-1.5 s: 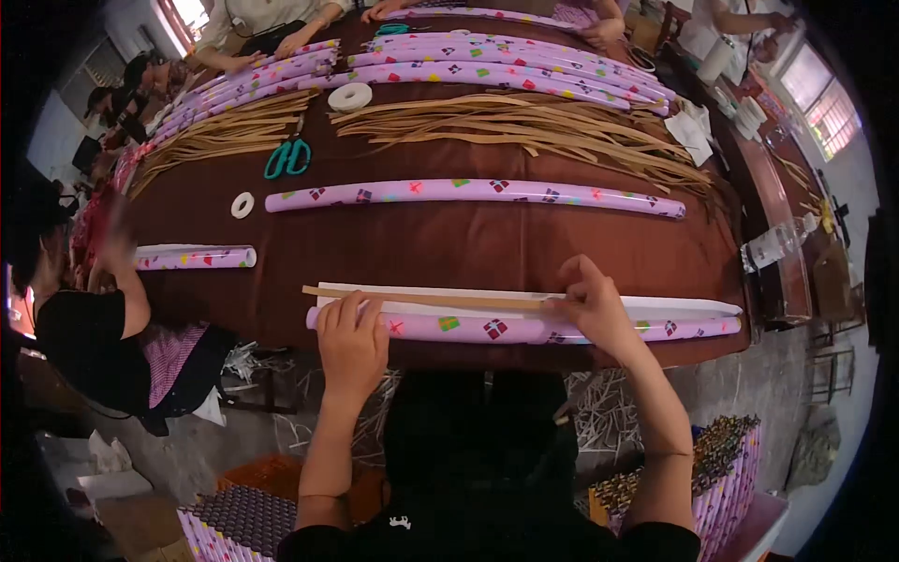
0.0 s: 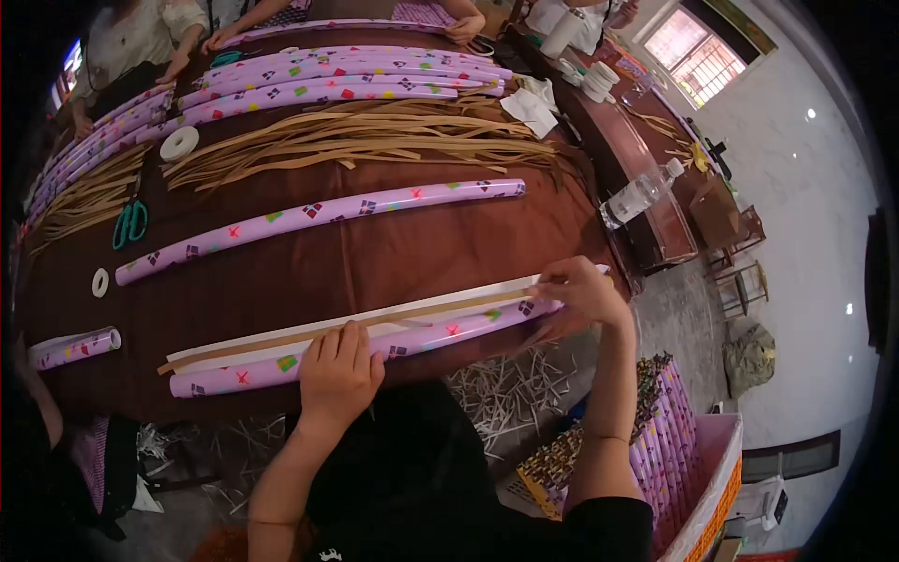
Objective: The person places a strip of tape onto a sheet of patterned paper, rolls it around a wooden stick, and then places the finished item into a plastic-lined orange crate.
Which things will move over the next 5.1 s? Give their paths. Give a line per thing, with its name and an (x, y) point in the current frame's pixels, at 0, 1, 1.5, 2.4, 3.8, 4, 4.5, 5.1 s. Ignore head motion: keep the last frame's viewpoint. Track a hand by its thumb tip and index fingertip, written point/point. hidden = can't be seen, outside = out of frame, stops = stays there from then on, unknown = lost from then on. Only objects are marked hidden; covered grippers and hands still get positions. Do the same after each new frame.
purple patterned paper roll: (400, 337) (430, 330) (428, 329) (396, 341) (341, 360) (347, 362) (383, 357) (450, 343)
long tan strip: (393, 318) (421, 313) (419, 313) (385, 321) hidden hidden hidden hidden
left hand: (376, 355)/(360, 328) (373, 355)/(358, 326) (373, 355)/(359, 327) (381, 365)/(368, 334) (350, 385)/(342, 362) (353, 386)/(350, 367) (348, 368)/(357, 337) (339, 364)/(361, 334)
right hand: (533, 293)/(541, 292) (592, 270)/(599, 267) (596, 270)/(607, 261) (451, 355)/(450, 325) (437, 346)/(413, 328) (441, 345)/(414, 330) (449, 360)/(421, 339) (540, 335)/(556, 320)

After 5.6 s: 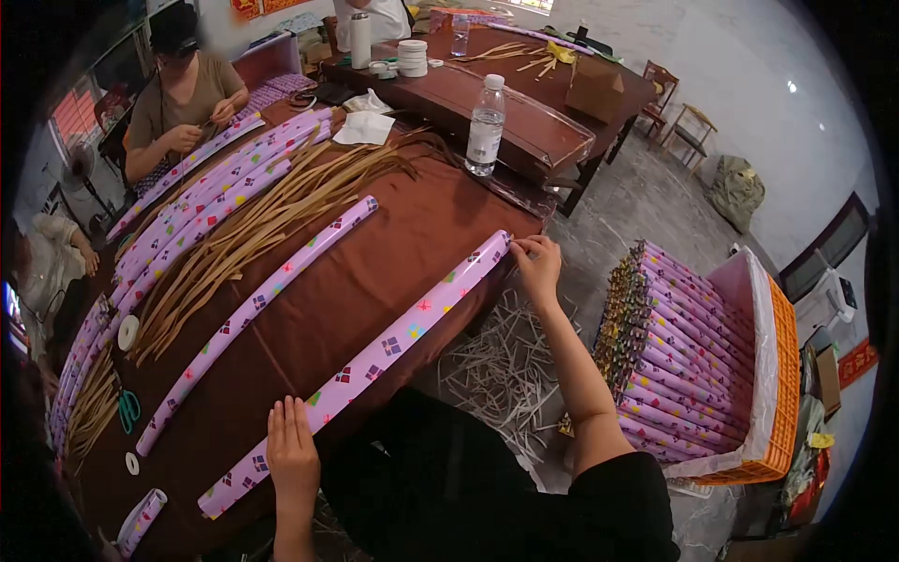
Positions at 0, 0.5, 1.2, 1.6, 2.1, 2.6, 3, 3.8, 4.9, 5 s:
purple patterned paper roll: (362, 368) (356, 376) (361, 370) (348, 383) (345, 383) (353, 370) (346, 369) (341, 373) (343, 366) (344, 364)
left hand: (296, 427)/(293, 400) (299, 429)/(296, 402) (297, 426)/(294, 401) (300, 429)/(294, 403) (299, 430)/(293, 400) (292, 436)/(290, 395) (289, 425)/(286, 387) (302, 415)/(289, 388) (303, 407)/(275, 378) (302, 405)/(275, 376)
right hand: (513, 245)/(517, 243) (510, 241)/(511, 243) (514, 243)/(517, 241) (511, 240)/(513, 244) (512, 234)/(511, 239) (508, 235)/(509, 238) (504, 231)/(504, 236) (505, 230)/(517, 232) (353, 417)/(326, 365) (384, 382)/(368, 329)

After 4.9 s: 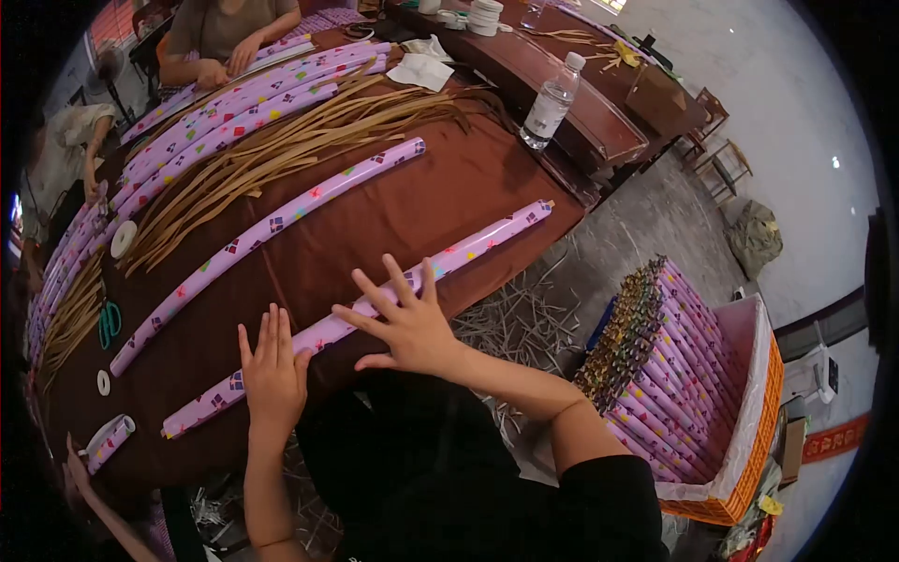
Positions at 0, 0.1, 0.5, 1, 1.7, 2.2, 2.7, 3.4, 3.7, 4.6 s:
purple patterned paper roll: (360, 312) (360, 310) (371, 304) (363, 306) (348, 316) (311, 338) (295, 347) (292, 344) (344, 313) (374, 295)
right hand: (359, 369)/(341, 307) (400, 337)/(396, 276) (567, 218)/(579, 200) (549, 212)/(553, 207) (553, 213)/(561, 210) (384, 282)/(391, 251) (389, 273)/(396, 249) (367, 282)/(372, 235) (231, 431)/(210, 361) (545, 203)/(549, 174)

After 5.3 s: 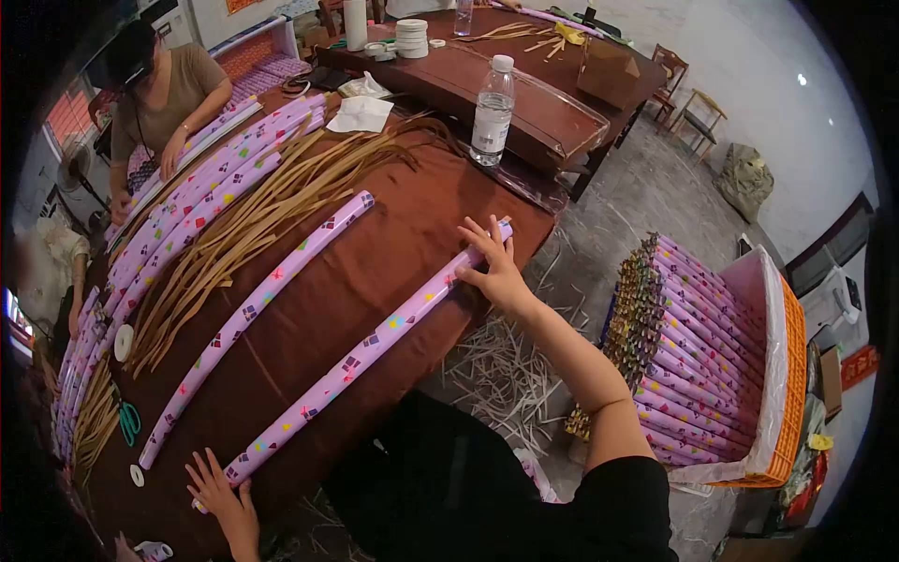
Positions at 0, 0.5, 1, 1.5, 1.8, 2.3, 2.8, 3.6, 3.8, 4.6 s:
purple patterned paper roll: (358, 360) (359, 374) (310, 358) (394, 254) (397, 260) (416, 253) (407, 260) (401, 256) (498, 219) (699, 320)
left hand: (243, 483)/(206, 452) (232, 488)/(211, 467) (219, 420)/(151, 391) (402, 311)/(360, 260) (404, 305)/(371, 271) (408, 302)/(398, 258) (414, 307)/(404, 275) (412, 314)/(381, 261) (406, 309)/(394, 267) (397, 302)/(407, 296)
right hand: (457, 274)/(458, 230) (473, 313)/(467, 277) (509, 419)/(514, 403) (499, 428)/(497, 410) (491, 434)/(492, 408) (491, 433)/(496, 414) (490, 431)/(497, 418) (481, 430)/(486, 407) (492, 409)/(501, 388) (715, 320)/(721, 331)

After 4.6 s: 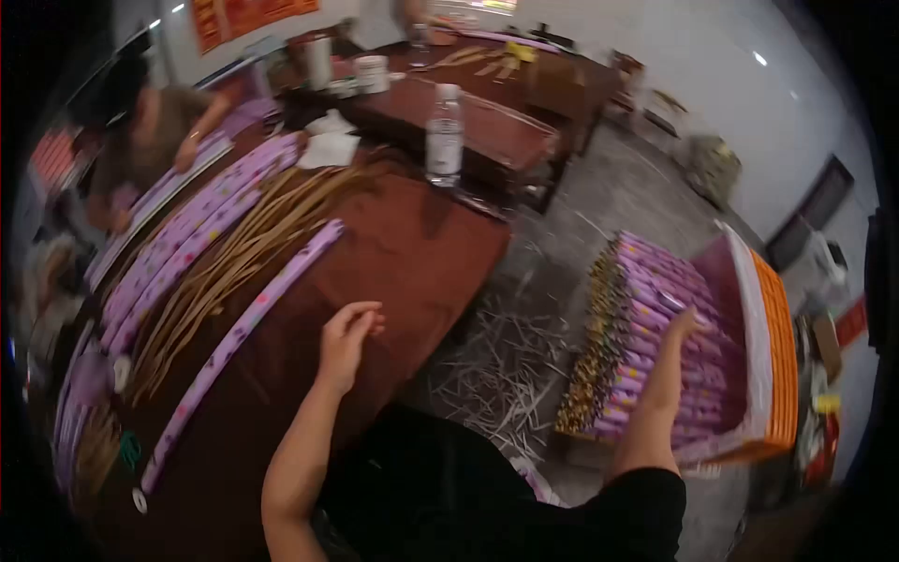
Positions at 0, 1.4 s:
left hand: (369, 311)/(378, 306) (130, 379)/(119, 375)
right hand: (687, 302)/(695, 312) (298, 445)/(296, 443)

